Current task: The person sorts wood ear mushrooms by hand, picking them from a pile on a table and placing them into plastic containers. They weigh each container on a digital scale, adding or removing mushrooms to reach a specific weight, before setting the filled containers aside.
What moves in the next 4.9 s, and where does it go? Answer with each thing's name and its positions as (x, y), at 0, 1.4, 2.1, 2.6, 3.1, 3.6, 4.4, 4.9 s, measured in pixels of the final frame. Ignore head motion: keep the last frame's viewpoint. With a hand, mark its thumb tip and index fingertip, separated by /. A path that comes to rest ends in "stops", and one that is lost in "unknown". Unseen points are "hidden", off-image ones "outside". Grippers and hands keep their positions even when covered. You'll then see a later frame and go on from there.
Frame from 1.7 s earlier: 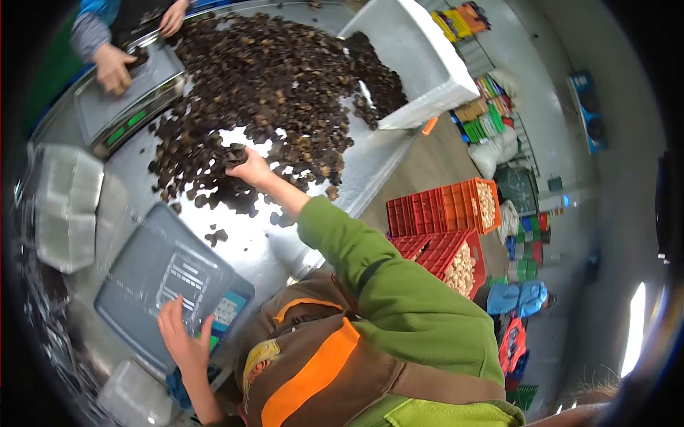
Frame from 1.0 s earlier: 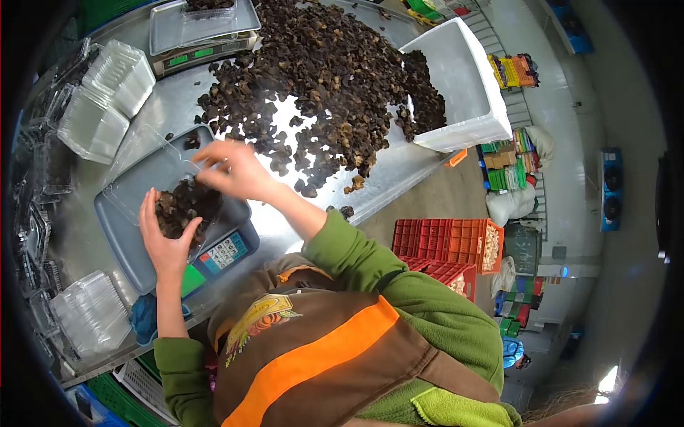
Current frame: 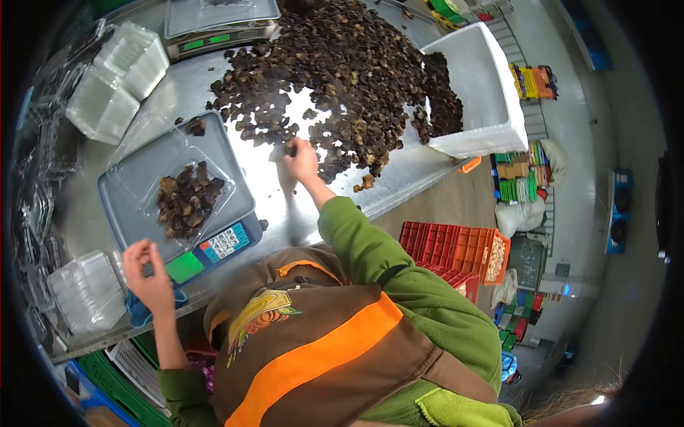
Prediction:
clear plastic clamshell container: (180, 187) (180, 187) (180, 187) (180, 187) (180, 187) (180, 187) (180, 187) (191, 197)
left hand: (152, 248)/(147, 244) (117, 230)/(114, 223) (128, 223)/(117, 215) (133, 220)/(124, 211) (138, 217)/(132, 210) (139, 218)/(134, 211) (120, 193)/(113, 193) (161, 233)/(156, 219)
right hand: (285, 158)/(290, 146) (296, 155)/(299, 147) (183, 170)/(183, 159) (182, 165)/(183, 161) (196, 177)/(201, 169) (199, 181)/(201, 171) (268, 161)/(267, 156) (252, 162)/(249, 153)

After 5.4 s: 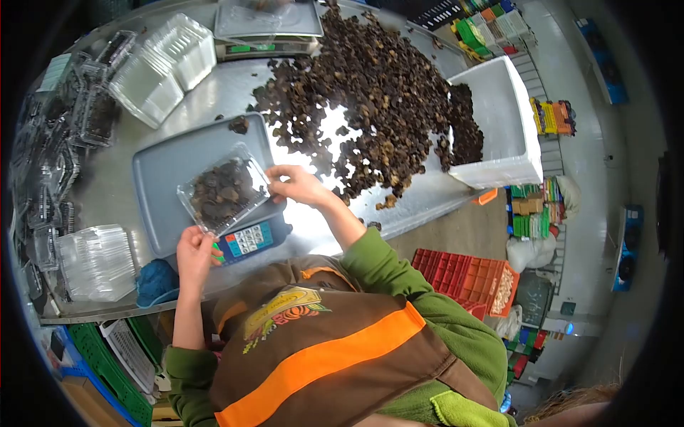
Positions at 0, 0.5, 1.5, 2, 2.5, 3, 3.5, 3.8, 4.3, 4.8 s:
clear plastic clamshell container: (223, 192) (154, 154) hidden hidden hidden hidden hidden hidden hidden hidden
clear plastic clamshell container: hidden hidden hidden (47, 261) (223, 171) (233, 168) (247, 157) (240, 156) (246, 167) (221, 158)
handful of wood ear mushrooms: (223, 191) (148, 155) hidden hidden hidden hidden hidden hidden hidden hidden
handful of wood ear mushrooms: hidden hidden hidden hidden hidden hidden hidden (388, 128) (350, 142) (226, 168)
left hand: (208, 232)/(204, 229) (124, 204)/(125, 203) (110, 268)/(105, 266) (72, 268)/(70, 274) (220, 210)/(221, 204) (240, 202)/(235, 198) (261, 193)/(253, 190) (251, 193)/(248, 188) (247, 215)/(228, 168) (238, 195)/(204, 144)
right hand: (272, 185)/(266, 181) (213, 178)/(212, 149) (365, 220)/(373, 212) (242, 132)/(246, 122) (305, 140)/(308, 131) (383, 178)/(416, 176) (382, 134)/(403, 110) (374, 138)/(383, 124) (340, 157)/(347, 137) (234, 182)/(227, 159)

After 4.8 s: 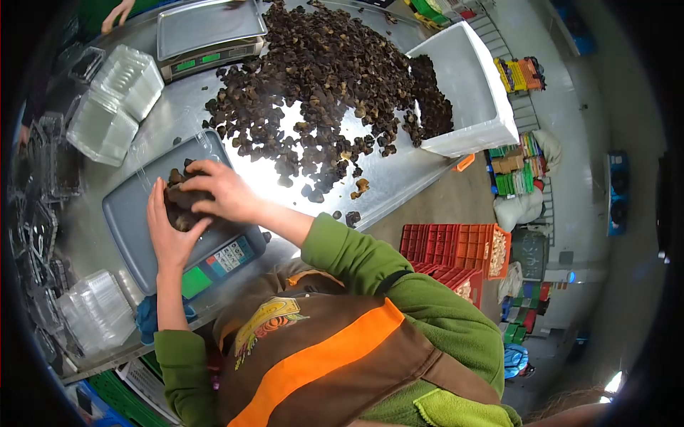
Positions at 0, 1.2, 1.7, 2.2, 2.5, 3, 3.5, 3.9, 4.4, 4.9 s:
clear plastic clamshell container: (182, 187) (189, 192) (189, 192) (189, 192) (189, 192) (189, 192) (190, 185) (193, 198) stops
left hand: (206, 220)/(161, 179) (187, 245)/(173, 235) (162, 174)/(146, 150) (128, 221)/(122, 213) (139, 220)/(134, 211) (129, 233)/(123, 225) (128, 233)/(126, 226) (144, 203)/(127, 192) (133, 199)/(132, 185) (128, 206)/(136, 190)
right hand: (199, 209)/(187, 188) (190, 188)/(189, 169) (301, 154)/(308, 130) (259, 168)/(260, 151) (202, 206)/(194, 191) (231, 139)/(237, 116) (191, 92)/(195, 109) (225, 106)/(216, 129) (272, 236)/(269, 226) (315, 200)/(323, 192)

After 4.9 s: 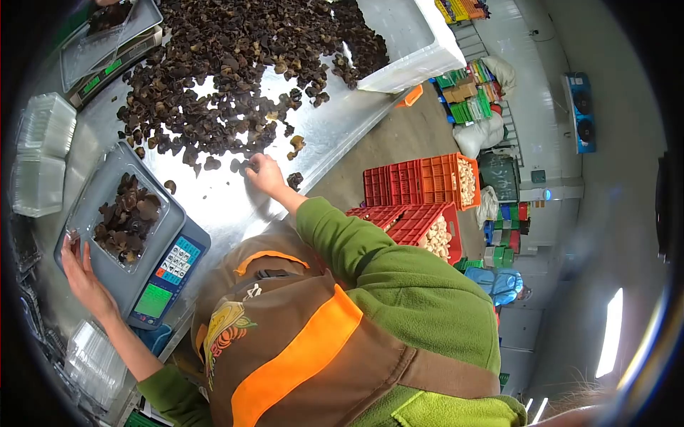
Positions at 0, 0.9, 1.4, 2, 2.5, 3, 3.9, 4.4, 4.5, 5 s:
clear plastic clamshell container: hidden hidden hidden hidden hidden hidden (105, 220) (127, 222) (124, 220) (112, 227)
handful of wood ear mushrooms: hidden hidden hidden hidden hidden hidden hidden (221, 75) (222, 77) (106, 194)
left hand: (64, 254)/(68, 234) (118, 271)/(105, 260) (114, 269)/(118, 268) (73, 351)/(72, 351) (101, 366)/(103, 374) unknown
right hand: (248, 173)/(255, 162) (170, 179)/(171, 166) (154, 211)/(154, 200) (169, 202)/(166, 191) (230, 213)/(229, 201) unknown

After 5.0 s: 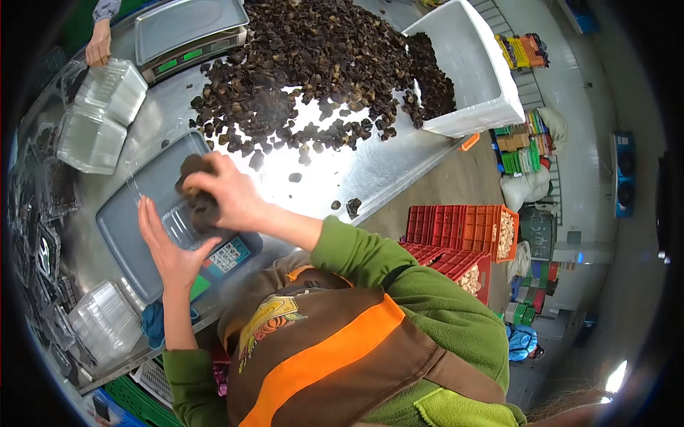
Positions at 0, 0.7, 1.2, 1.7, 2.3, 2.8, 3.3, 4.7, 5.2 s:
handful of wood ear mushrooms: (198, 190) (162, 251) (162, 251) (162, 251) (160, 244) (144, 244) hidden hidden hidden
left hand: (209, 236)/(148, 199) (187, 247)/(133, 226) (117, 242)/(102, 240) (115, 187)/(120, 186) (155, 257)/(151, 243) (159, 251)/(163, 251) (32, 270)/(30, 256) unknown
right hand: (203, 213)/(191, 185) (212, 173)/(207, 165) (237, 201)/(238, 180) (196, 235)/(192, 221) (224, 202)/(222, 189) (214, 212)/(219, 216) (194, 244)/(187, 227) unknown

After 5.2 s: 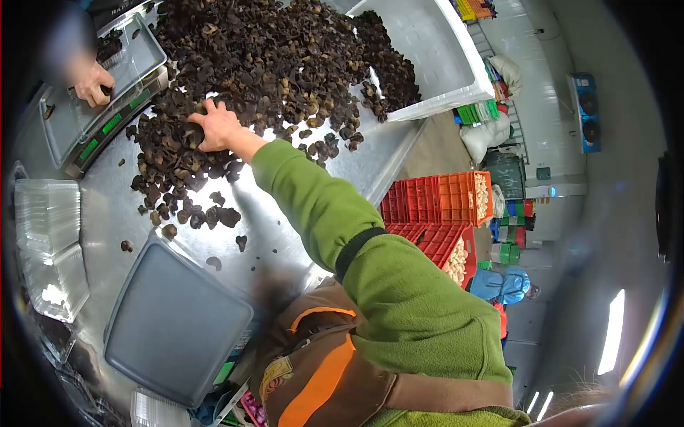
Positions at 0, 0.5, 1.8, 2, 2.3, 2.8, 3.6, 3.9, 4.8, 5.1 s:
clear plastic clamshell container: hidden hidden (202, 395) (216, 395) (216, 395) (216, 395) (216, 395) (216, 395) (211, 371) (209, 365)
handful of wood ear mushrooms: hidden (223, 149) (204, 365) (211, 365) (211, 365) (211, 365) (211, 365) (211, 365) (204, 356) (202, 352)

